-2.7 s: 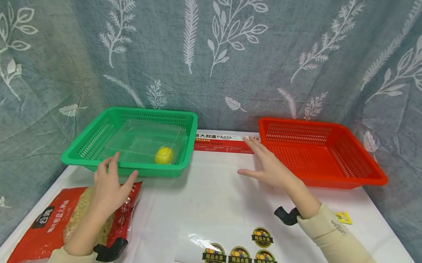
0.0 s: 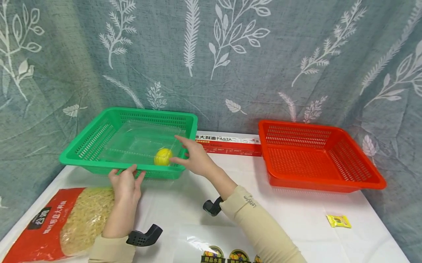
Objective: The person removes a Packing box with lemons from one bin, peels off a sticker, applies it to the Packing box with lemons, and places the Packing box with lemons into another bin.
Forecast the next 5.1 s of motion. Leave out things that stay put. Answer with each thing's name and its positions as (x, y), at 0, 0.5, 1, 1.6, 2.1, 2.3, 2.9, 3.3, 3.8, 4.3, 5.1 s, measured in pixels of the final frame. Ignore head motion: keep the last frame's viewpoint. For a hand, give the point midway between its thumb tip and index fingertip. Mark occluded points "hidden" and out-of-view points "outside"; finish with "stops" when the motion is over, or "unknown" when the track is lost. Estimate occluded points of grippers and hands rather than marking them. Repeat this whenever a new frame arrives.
clear plastic box with a lemon: (144, 143) (144, 143) (144, 143) (142, 143) (139, 143) (137, 143) (137, 139) (140, 138) (139, 137) (146, 134) (166, 136)
right hand: (165, 147) (151, 145) (158, 140) (160, 139) (156, 141) (154, 141) (155, 138) (157, 137) (158, 133) (170, 129) (194, 132)

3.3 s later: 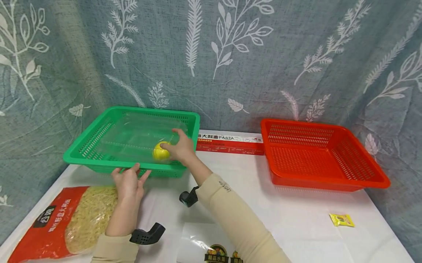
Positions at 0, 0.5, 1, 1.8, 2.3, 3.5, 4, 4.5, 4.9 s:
clear plastic box with a lemon: (142, 137) (141, 137) (149, 134) (168, 136) (183, 141) (220, 153) (228, 160) (232, 169) (233, 177)
right hand: (160, 136) (161, 133) (173, 129) (197, 131) (212, 139) (245, 153) (256, 160) (261, 169) (261, 175)

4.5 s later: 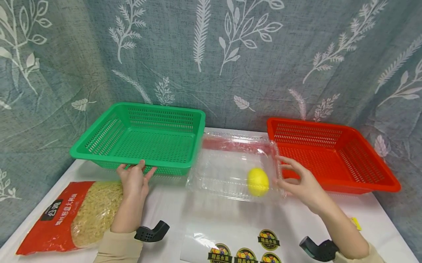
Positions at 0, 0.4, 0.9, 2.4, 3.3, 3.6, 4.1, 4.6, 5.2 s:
clear plastic box with a lemon: (235, 167) (236, 175) (235, 184) (234, 183) (234, 180) stops
left hand: (130, 158) (130, 158) (130, 159) (131, 159) (131, 159) (131, 158) (130, 158) (142, 161) (154, 170)
right hand: (265, 168) (265, 174) (264, 184) (258, 183) (256, 177) (257, 177) (256, 177) (261, 179) (272, 187)

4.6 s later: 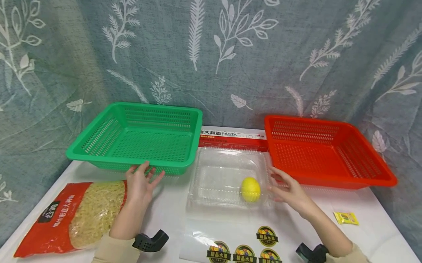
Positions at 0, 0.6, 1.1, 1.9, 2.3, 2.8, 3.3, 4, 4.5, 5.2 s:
left hand: (138, 161) (150, 170) (170, 176) (231, 215) (239, 230) stops
right hand: (258, 176) (270, 184) (275, 194) (266, 215) (262, 223) (260, 224) (259, 226) (259, 228) (261, 228) (263, 228)

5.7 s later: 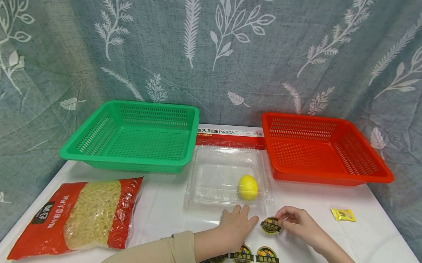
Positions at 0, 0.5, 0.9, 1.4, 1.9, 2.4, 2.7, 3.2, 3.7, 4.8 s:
round black and gold fruit sticker: (270, 226) (269, 225) (266, 220) (256, 212) (252, 204) (245, 193) (242, 186) (237, 174) (233, 167) (231, 169)
left hand: (237, 229) (236, 230) (243, 221) (237, 208) (233, 201) (227, 190) (226, 183) (225, 174) (220, 168) (219, 168)
right hand: (265, 218) (264, 218) (262, 212) (253, 204) (250, 198) (245, 193) (241, 187) (237, 176) (232, 166) (229, 167)

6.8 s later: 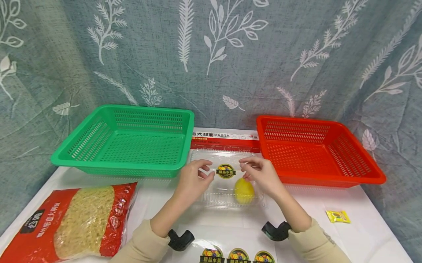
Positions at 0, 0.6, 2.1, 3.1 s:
left hand: (205, 168) (197, 169) (185, 170) (186, 164)
right hand: (231, 163) (241, 163) (280, 171) (302, 177)

